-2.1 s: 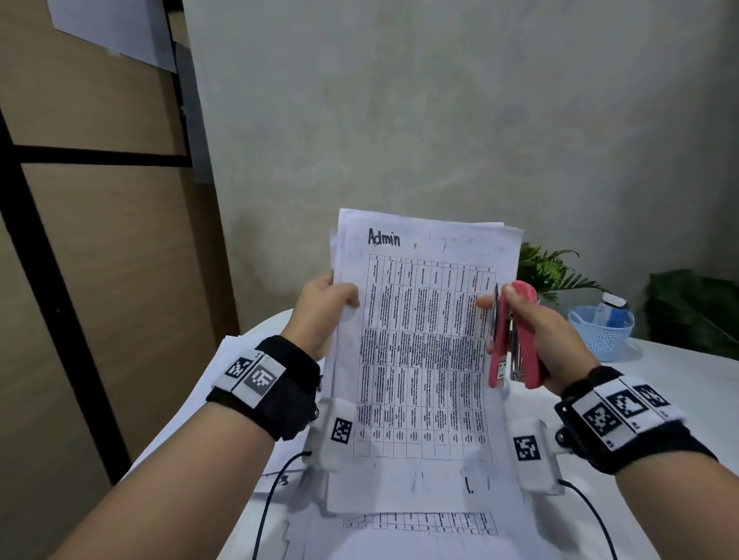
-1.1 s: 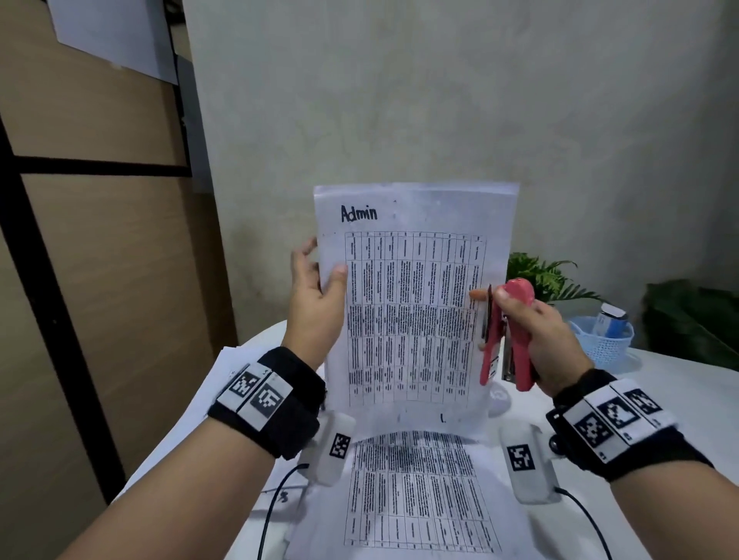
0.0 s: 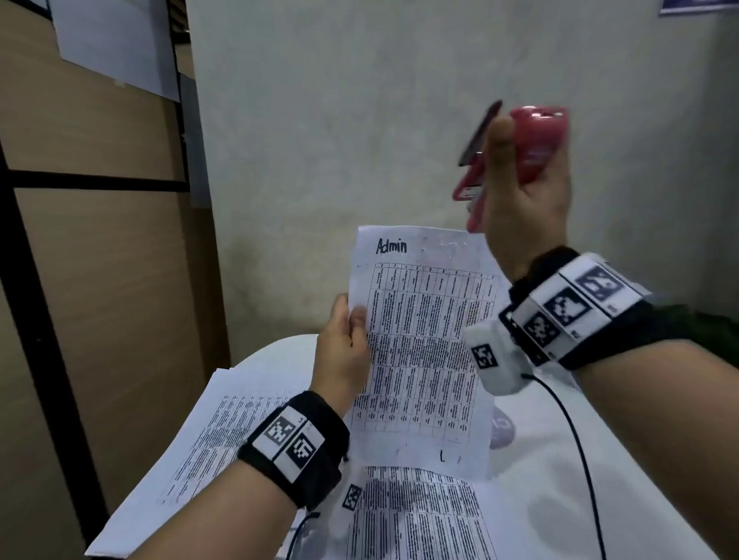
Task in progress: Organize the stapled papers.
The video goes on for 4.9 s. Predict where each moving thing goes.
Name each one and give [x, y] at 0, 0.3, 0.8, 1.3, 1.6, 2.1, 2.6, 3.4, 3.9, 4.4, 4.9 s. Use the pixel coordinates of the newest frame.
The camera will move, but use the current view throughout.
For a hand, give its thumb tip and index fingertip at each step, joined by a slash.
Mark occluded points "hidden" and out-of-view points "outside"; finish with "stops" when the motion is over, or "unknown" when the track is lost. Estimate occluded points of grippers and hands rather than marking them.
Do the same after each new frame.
red stapler: [514, 156] [395, 201] [443, 182] [454, 345] [450, 418] [514, 456] [506, 453] [520, 401] [537, 358] [529, 320] [500, 332]
paper set marked "Admin": [425, 352] [408, 345] [412, 377] [263, 403] [252, 445] [216, 435] stops
paper set marked "ADMIN": [416, 512] [416, 512] [416, 512] [416, 512] [416, 512] [416, 512] [423, 479] [430, 445] [445, 403] [433, 348] [420, 358]
left hand: [360, 303]/[372, 305] [360, 309]/[370, 316] [357, 312]/[366, 301] [224, 346]/[228, 345] [213, 389]/[201, 377] [345, 413]/[334, 413] [370, 384]/[361, 385] [366, 331]/[370, 319] [366, 277]/[360, 272] [371, 276]/[345, 258] [340, 282]/[340, 280]
right hand: [504, 112]/[503, 123] [375, 159]/[380, 184] [426, 122]/[413, 160] [432, 295]/[431, 336] [418, 373]/[428, 413] [466, 414]/[497, 458] [460, 414]/[488, 458] [485, 361]/[489, 401] [520, 321]/[489, 331] [509, 276]/[487, 287] [487, 292]/[462, 302]

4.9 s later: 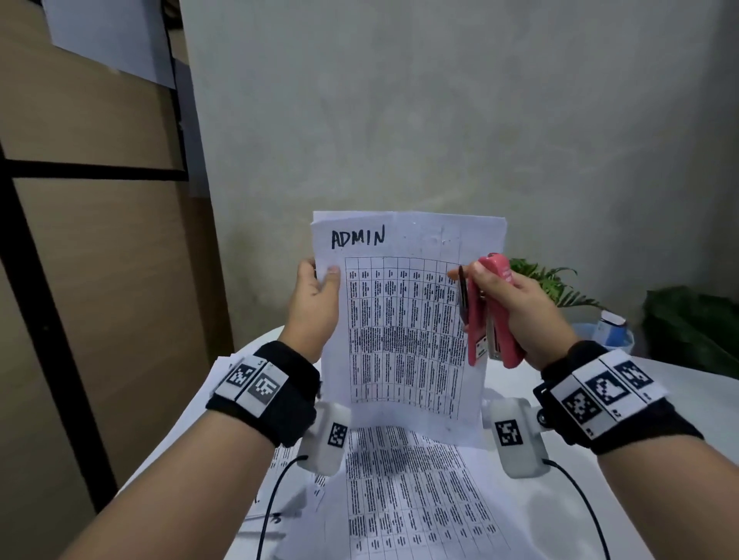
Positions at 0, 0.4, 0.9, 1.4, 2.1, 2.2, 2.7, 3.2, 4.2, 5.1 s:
red stapler: [490, 311] [490, 316] [538, 137] [386, 188] [450, 171] [458, 200] [452, 378] [508, 415] [495, 428] [513, 422]
paper set marked "ADMIN": [406, 335] [414, 328] [417, 323] [411, 328] [347, 325] [316, 330] [259, 422] [228, 399] stops
paper set marked "H.R": [413, 485] [413, 485] [413, 485] [413, 485] [413, 485] [413, 485] [413, 485] [413, 485] [424, 445] [453, 453]
left hand: [333, 265]/[334, 263] [351, 277]/[360, 280] [358, 270]/[371, 271] [363, 279]/[365, 294] [298, 281]/[308, 272] [264, 286]/[276, 279] [219, 386]/[209, 381] [348, 396]/[339, 388] [385, 382]/[385, 375] [356, 411]/[350, 384]
right hand: [475, 270]/[455, 283] [472, 267]/[455, 291] [534, 89]/[542, 101] [366, 137]/[371, 173] [429, 112]/[434, 151] [439, 142]/[444, 188] [412, 345]/[433, 380] [465, 389]/[493, 421] [451, 403]/[466, 422] [468, 400]/[495, 422]

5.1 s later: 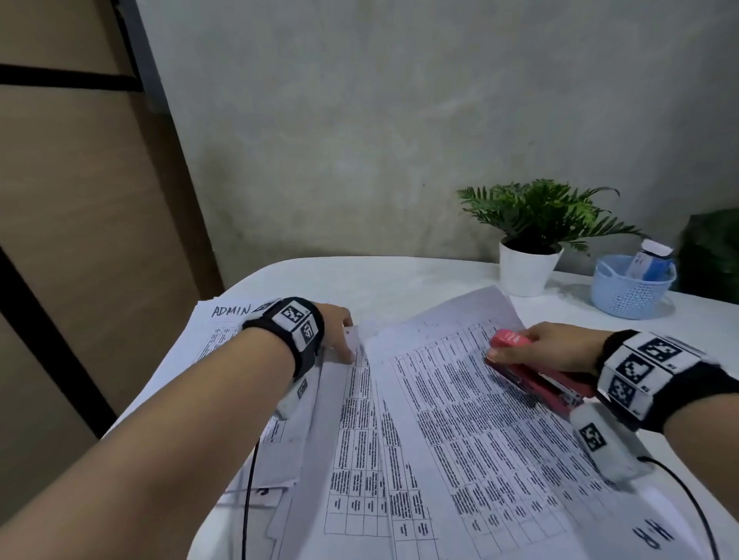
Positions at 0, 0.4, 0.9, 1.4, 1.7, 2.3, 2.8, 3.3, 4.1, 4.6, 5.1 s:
red stapler: [537, 373] [540, 362] [524, 329] [564, 216] [532, 263] outside [409, 47] [453, 51] [481, 348] [519, 375] [507, 385]
paper set marked "H.R": [473, 427] [462, 404] [453, 383] hidden hidden [444, 283] hidden [380, 309] [231, 383] [203, 356] [203, 356]
left hand: [353, 359]/[347, 329] [369, 285]/[364, 283] [339, 237]/[366, 268] [333, 198]/[331, 188] [345, 212]/[333, 191] [347, 206]/[352, 203] [352, 213]/[363, 215] [344, 234]/[353, 227] [192, 325]/[190, 323] [343, 340]/[346, 330] [363, 354]/[352, 334]
right hand: [484, 349]/[513, 372] [495, 340]/[507, 359] [488, 290]/[486, 320] [549, 150]/[503, 175] [509, 205]/[475, 221] outside outside/[397, 6] outside/[425, 19] [435, 302]/[452, 347] [469, 336]/[487, 373] [463, 353]/[486, 358]

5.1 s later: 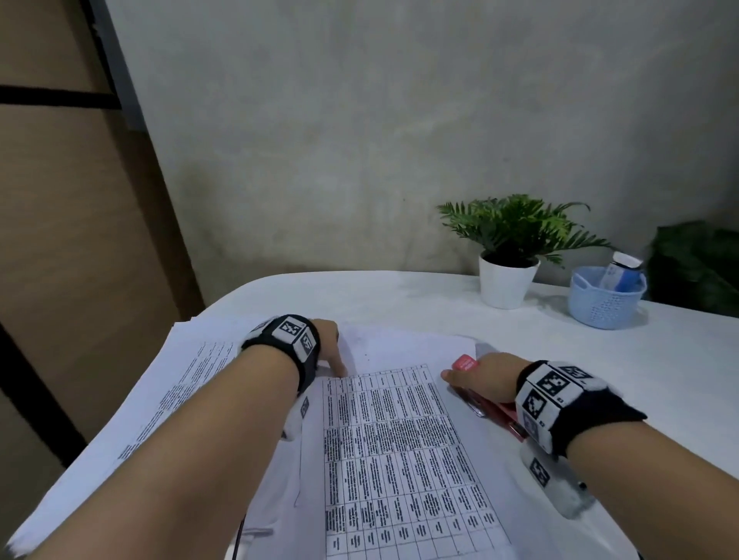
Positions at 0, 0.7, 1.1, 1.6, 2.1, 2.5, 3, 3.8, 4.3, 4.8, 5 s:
red stapler: [488, 400] [516, 376] [537, 374] [527, 374] [574, 269] [570, 292] [584, 302] [558, 306] [535, 313] [498, 322] [511, 306]
paper set with printed tables: [395, 439] [428, 414] [447, 414] [432, 403] [436, 311] [419, 297] [434, 317] [435, 306] [416, 277] [398, 290] [409, 285]
left hand: [345, 372]/[333, 352] [373, 292]/[371, 293] [368, 341]/[363, 336] [374, 335]/[356, 325] [342, 263]/[355, 256] [326, 218]/[309, 184] [343, 216]/[317, 184] [341, 285]/[348, 290] [327, 263]/[321, 252] [336, 239]/[269, 196] [322, 239]/[317, 223]
right hand: [444, 369]/[467, 373] [470, 344]/[488, 379] [496, 340]/[509, 373] [483, 343]/[491, 371] [557, 230]/[514, 234] [524, 252]/[496, 247] [581, 264]/[514, 244] [540, 249]/[505, 260] [500, 266]/[477, 267] [453, 277]/[450, 287] [473, 256]/[462, 261]

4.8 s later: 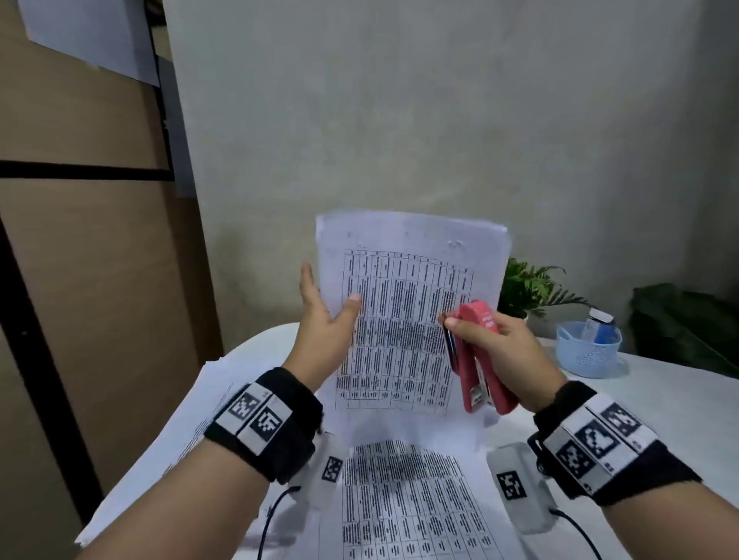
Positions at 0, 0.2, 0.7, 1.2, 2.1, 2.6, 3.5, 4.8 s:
red stapler: [479, 356] [488, 344] [500, 325] [456, 150] [461, 181] [459, 343] [501, 441] [547, 348]
paper set with printed tables: [404, 330] [412, 326] [421, 324] [393, 315] [375, 333] [258, 412] [224, 420] [224, 420]
paper set with printed tables: [413, 499] [413, 499] [413, 499] [413, 499] [413, 499] [413, 499] [413, 499] [447, 359]
left hand: [358, 292]/[309, 259] [346, 291]/[342, 279] [356, 296]/[357, 298] [356, 303]/[371, 300] [320, 279]/[331, 276] [228, 368]/[228, 370] [362, 419]/[353, 400] [365, 328]/[358, 318]
right hand: [445, 321]/[443, 330] [459, 306]/[452, 310] [480, 274]/[479, 291] [432, 110]/[449, 126] [442, 123]/[445, 164] [429, 302]/[437, 328] [459, 415]/[476, 437] [527, 315]/[499, 322]

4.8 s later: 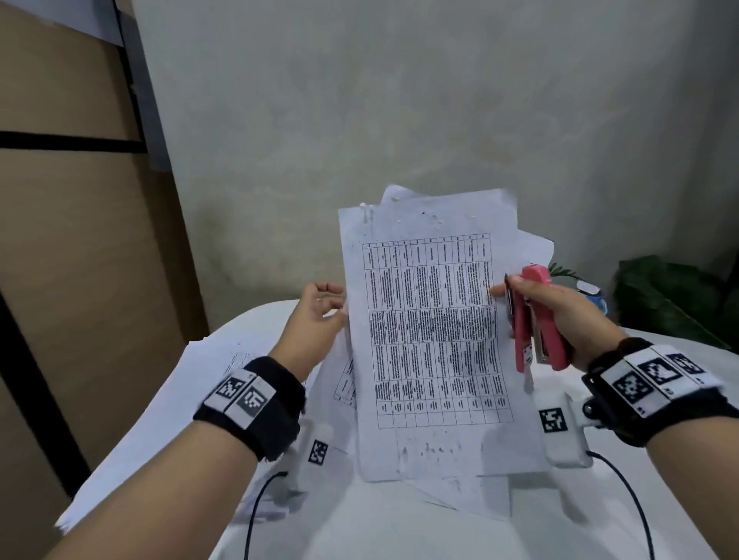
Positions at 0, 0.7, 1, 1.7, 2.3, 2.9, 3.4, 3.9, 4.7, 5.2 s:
red stapler: [536, 319] [510, 345] [510, 348] [521, 316] [515, 308] [534, 307] [531, 311] [514, 311] [520, 310] [539, 302]
paper set with printed tables: [433, 329] [422, 351] [424, 360] [450, 299] [466, 273] [458, 271] [451, 278] [449, 237] [438, 236] [447, 242]
left hand: [351, 303]/[343, 292] [355, 318]/[354, 321] [344, 369]/[355, 336] [365, 257]/[346, 247] [381, 263]/[347, 209] [377, 233]/[360, 211] [377, 224]/[366, 261] [371, 229]/[376, 243] [364, 248]/[373, 266] [353, 236]/[347, 233]
right hand: [516, 285]/[488, 294] [481, 304]/[474, 330] [482, 304]/[474, 331] [511, 275]/[480, 270] [504, 261]/[479, 262] [526, 258]/[496, 259] [523, 265]/[495, 270] [504, 265]/[477, 262] [511, 267]/[478, 261] [525, 256]/[488, 256]

